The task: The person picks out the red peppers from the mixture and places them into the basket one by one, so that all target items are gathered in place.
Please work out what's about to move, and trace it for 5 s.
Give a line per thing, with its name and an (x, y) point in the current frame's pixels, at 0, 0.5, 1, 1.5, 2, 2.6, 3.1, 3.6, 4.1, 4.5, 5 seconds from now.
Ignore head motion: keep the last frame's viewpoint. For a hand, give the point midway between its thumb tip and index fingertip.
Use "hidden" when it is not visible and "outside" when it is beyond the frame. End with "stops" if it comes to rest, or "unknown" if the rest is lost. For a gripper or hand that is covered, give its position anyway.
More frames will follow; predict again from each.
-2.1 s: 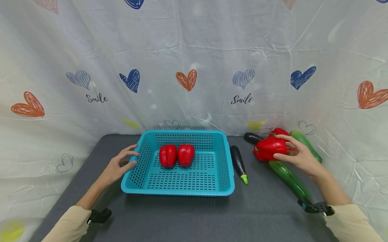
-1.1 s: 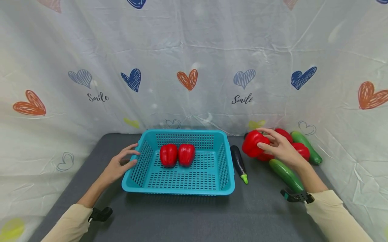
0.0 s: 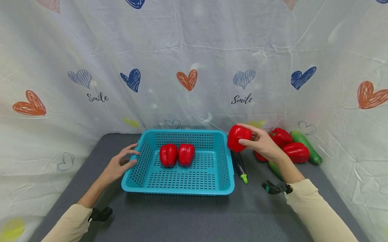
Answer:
red bell pepper: (239, 138) (229, 138) (219, 139) (210, 141) (204, 144) (202, 148) (203, 149) (204, 151) (204, 153) stops
right hand: (238, 133) (229, 132) (219, 133) (207, 134) (201, 137) (198, 141) (199, 143) (199, 145) (199, 146) (199, 146) (199, 142)

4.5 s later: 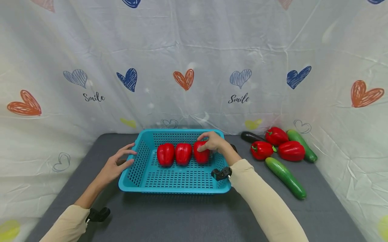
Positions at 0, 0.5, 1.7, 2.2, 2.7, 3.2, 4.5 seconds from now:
right hand: (196, 146) (196, 142) (211, 136) (225, 136) (248, 138) (262, 139) (262, 144)

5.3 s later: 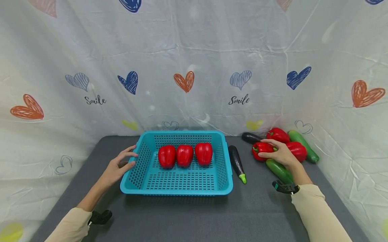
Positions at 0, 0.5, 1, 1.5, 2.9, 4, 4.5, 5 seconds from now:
red bell pepper: (263, 151) (263, 150) (264, 144) (264, 142) (245, 137) (226, 137) (217, 139) (205, 142)
right hand: (260, 147) (261, 145) (263, 140) (261, 139) (247, 135) (227, 135) (217, 137) (205, 140)

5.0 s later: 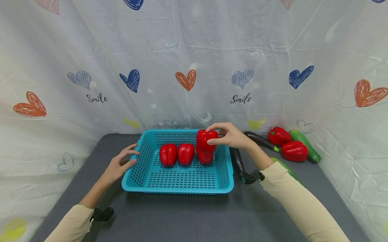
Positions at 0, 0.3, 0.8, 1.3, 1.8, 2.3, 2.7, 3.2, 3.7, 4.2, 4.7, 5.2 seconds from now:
red bell pepper: (207, 141) (200, 144) (189, 148) (183, 154) (178, 156) (171, 160) (168, 164) (166, 171) (164, 175) stops
right hand: (206, 138) (198, 140) (187, 145) (180, 149) (172, 153) (166, 156) (163, 160) (160, 168) (158, 172) (157, 175) (154, 174) (162, 160)

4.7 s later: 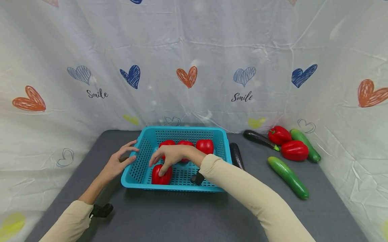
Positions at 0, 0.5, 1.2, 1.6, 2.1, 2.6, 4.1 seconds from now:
right hand: (153, 171) (162, 157) (194, 142) (212, 141) (235, 141) (267, 142) (303, 144)

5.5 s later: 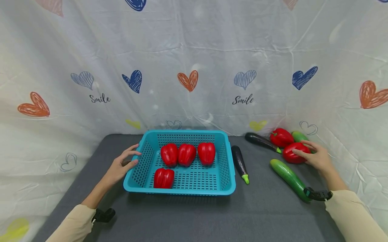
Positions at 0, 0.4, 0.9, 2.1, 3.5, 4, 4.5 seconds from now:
red bell pepper: (297, 153) (297, 152) (298, 148) (273, 141) (248, 141) (238, 140) (227, 143)
right hand: (296, 146) (298, 147) (297, 143) (274, 137) (246, 134) (236, 133) (225, 137)

